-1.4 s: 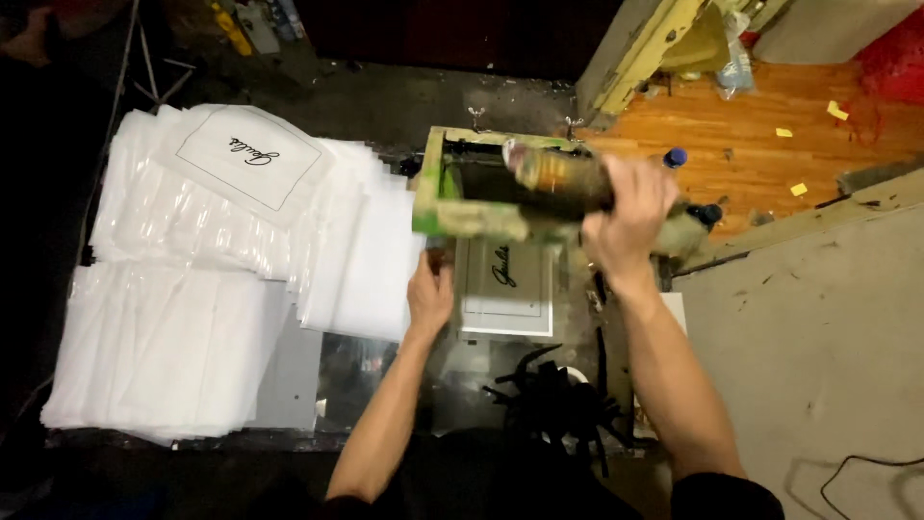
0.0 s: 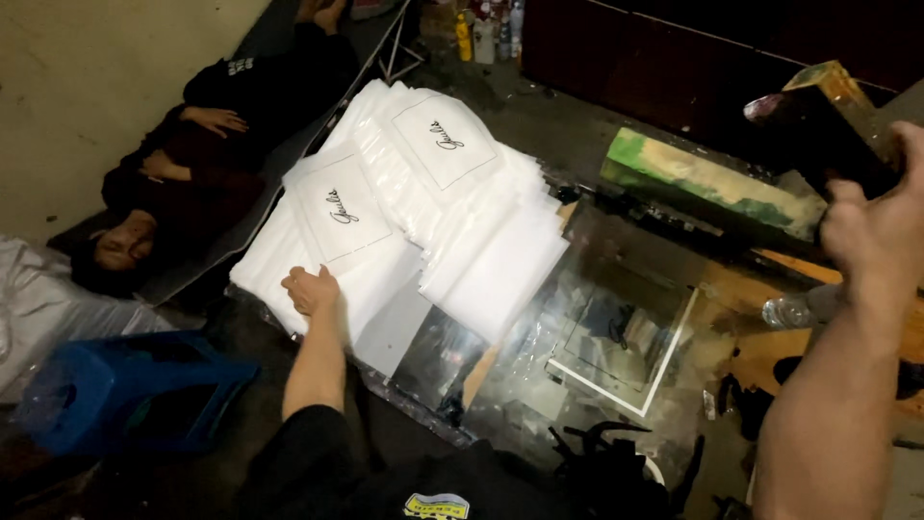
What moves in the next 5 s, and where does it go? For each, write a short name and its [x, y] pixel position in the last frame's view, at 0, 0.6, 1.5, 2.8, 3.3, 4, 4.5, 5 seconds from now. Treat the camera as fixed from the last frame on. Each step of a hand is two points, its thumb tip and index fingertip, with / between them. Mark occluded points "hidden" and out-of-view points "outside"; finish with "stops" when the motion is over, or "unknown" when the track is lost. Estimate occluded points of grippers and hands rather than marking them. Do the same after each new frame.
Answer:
wooden screen printing frame: [729, 195] [785, 219] [776, 226] [652, 302] [651, 315] [692, 273] [715, 217] [729, 196]
wooden squeegee: [830, 133] [850, 152] [857, 163] [640, 359] [670, 287] [708, 337] [795, 162] [837, 116]
translucent plastic bag: hidden [557, 302] [657, 323] hidden hidden hidden [607, 316] [393, 335]
left hand: [324, 267]/[308, 267] [552, 345]/[559, 328] [653, 386]/[661, 356] [550, 376]/[525, 362] [547, 388]/[523, 358] [579, 318]/[571, 311] [551, 332]/[543, 343] [359, 387]/[357, 398]
right hand: [838, 170]/[887, 123] [847, 186]/[897, 135] [838, 192]/[898, 152] [625, 383]/[635, 353] [658, 314]/[666, 282] [713, 373]/[722, 335] [797, 206]/[832, 156] [855, 198]/[849, 178]

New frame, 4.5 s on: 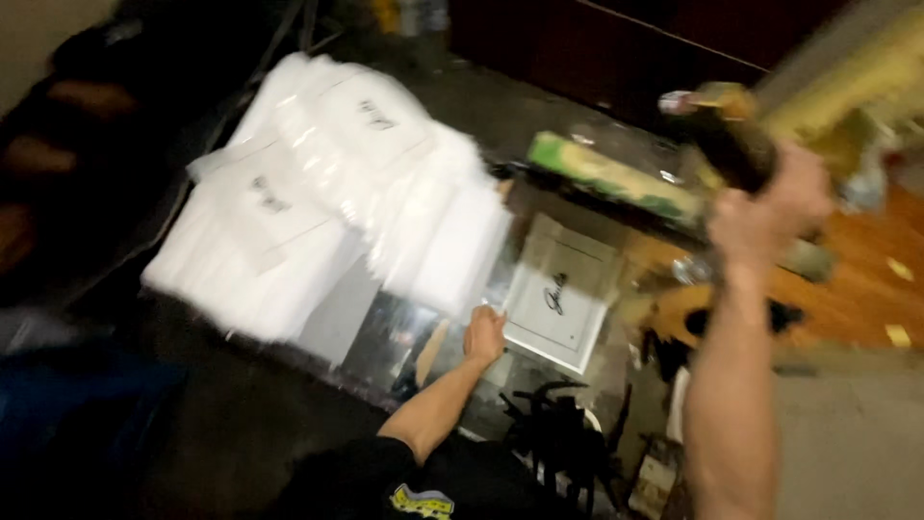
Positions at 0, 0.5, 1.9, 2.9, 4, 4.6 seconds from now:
wooden screen printing frame: [664, 199] [664, 176] [720, 209] [669, 177] [579, 281] [573, 275]
wooden squeegee: [736, 147] [757, 103] [809, 180] [747, 125] [605, 281] [564, 338]
translucent plastic bag: [559, 295] [342, 323] [354, 314] stops
translucent plastic bag: hidden hidden [586, 295] [559, 290] hidden hidden
left hand: [503, 312]/[495, 323] [306, 381]/[304, 393] [598, 320]/[591, 317] [535, 320]/[529, 287] [499, 356]/[470, 349] [493, 354]/[463, 345]
right hand: [737, 189]/[769, 142] [770, 179]/[765, 161] [814, 204]/[835, 179] [746, 165]/[768, 122] [596, 289]/[605, 270] [556, 359]/[565, 328]

